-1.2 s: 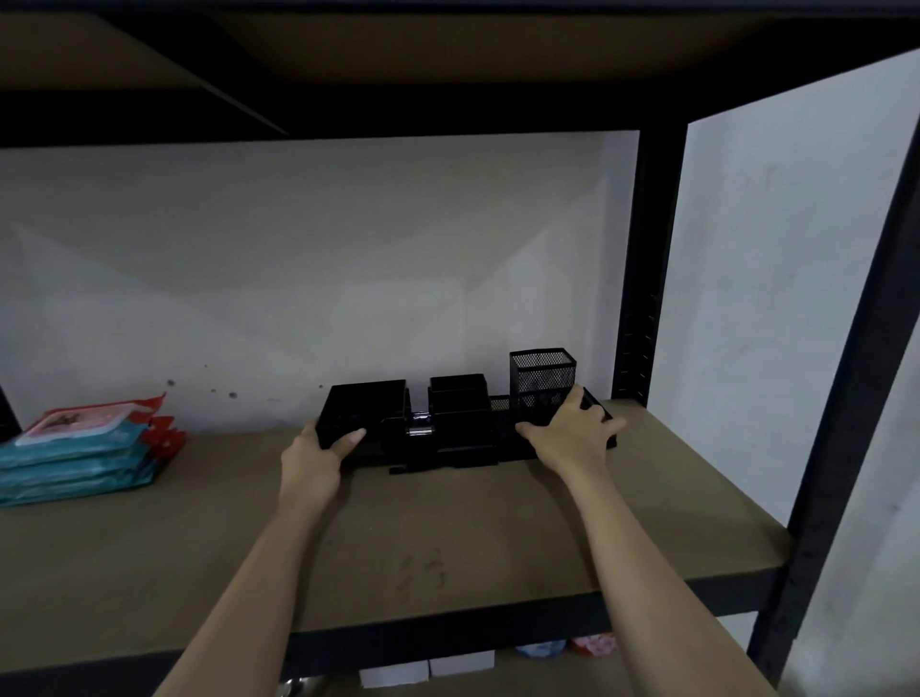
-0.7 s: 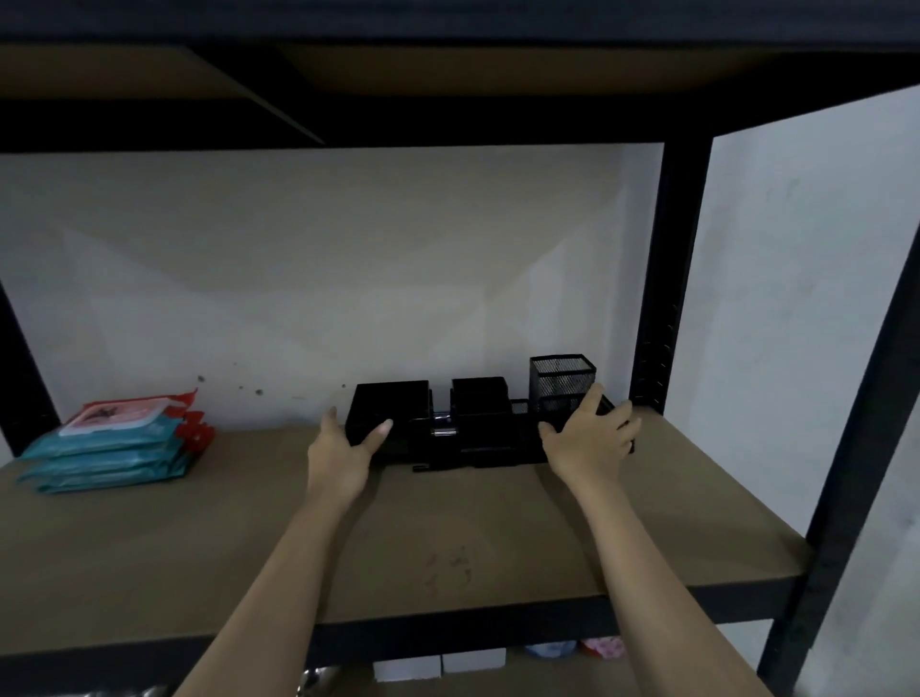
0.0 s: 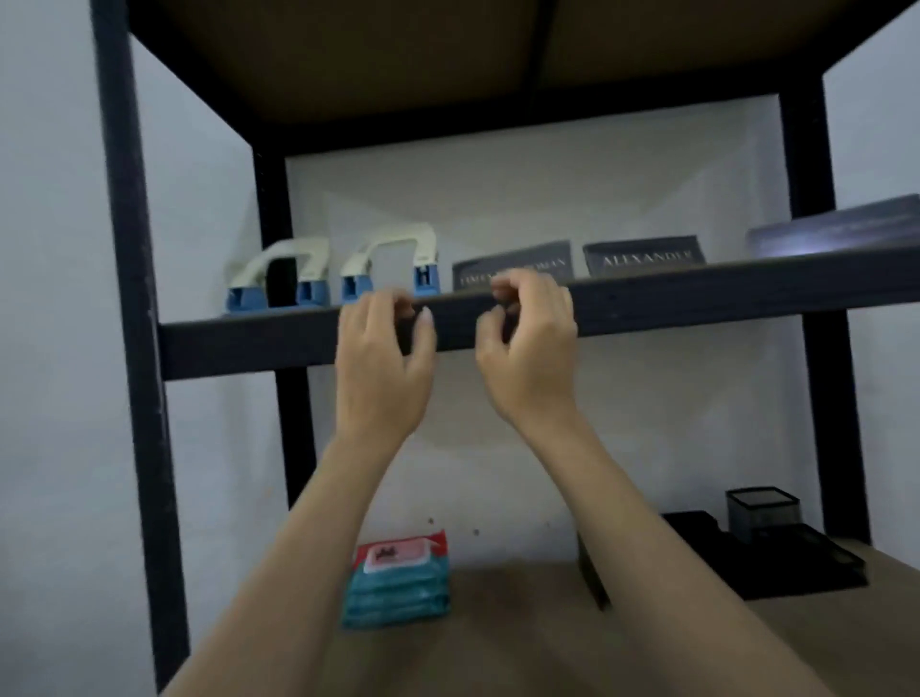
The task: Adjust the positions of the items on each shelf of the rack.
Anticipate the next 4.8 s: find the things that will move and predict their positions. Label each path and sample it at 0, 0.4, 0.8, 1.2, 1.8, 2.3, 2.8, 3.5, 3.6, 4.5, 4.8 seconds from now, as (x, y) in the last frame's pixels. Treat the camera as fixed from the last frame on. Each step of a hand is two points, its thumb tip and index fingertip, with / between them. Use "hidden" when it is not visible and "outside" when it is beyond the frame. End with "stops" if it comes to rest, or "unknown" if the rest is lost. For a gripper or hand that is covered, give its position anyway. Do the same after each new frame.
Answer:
blue and white hole punch: (280, 277) (281, 271) (292, 269) (307, 274) (318, 275) stops
blue and white hole punch: (391, 264) (367, 260) (373, 263) (385, 270) stops
Times New Roman nameplate: (513, 266) (513, 266) (513, 266) (513, 266) (513, 266) (512, 272) (554, 271) (561, 274) (563, 273) (544, 267) (541, 269)
Alexander nameplate: (644, 257) (644, 257) (644, 257) (644, 257) (644, 257) (642, 260) (665, 253) (686, 249) stops
Times New Roman nameplate: (841, 230) (841, 230) (841, 230) (841, 230) (841, 230) (841, 230) (841, 230) (789, 247) (789, 247) (805, 246) (811, 243)
left hand: (424, 306)/(412, 302) (272, 293)/(263, 298) (307, 297)/(268, 292) (309, 307)/(283, 299) (341, 261)/(283, 199) (555, 269)/(540, 242) (597, 264)/(571, 260) (612, 261)/(596, 235) (616, 259)/(601, 233) (622, 264)/(599, 241) (617, 264)/(596, 239)
right hand: (501, 306)/(496, 285) (415, 269)/(412, 266) (399, 281)/(413, 265) (400, 286)/(423, 267) (456, 234)/(457, 235) (622, 257)/(617, 246) (641, 253)/(640, 248) (757, 225)/(751, 226) (754, 226)/(745, 225) (732, 234)/(722, 235) (729, 236)/(719, 233)

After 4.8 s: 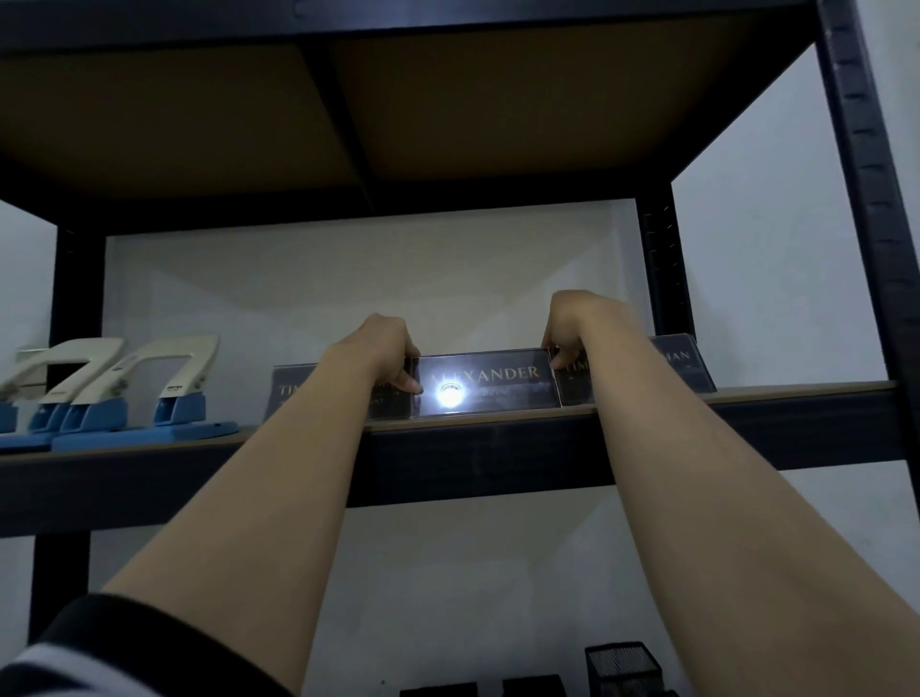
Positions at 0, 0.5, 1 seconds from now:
Times New Roman nameplate: (333, 391) (335, 394) (288, 406)
left hand: (421, 388)/(413, 354) (419, 387)/(397, 340) (398, 406)/(381, 398)
right hand: (554, 359)/(552, 351) (553, 345)/(545, 332) (462, 365)/(474, 344)

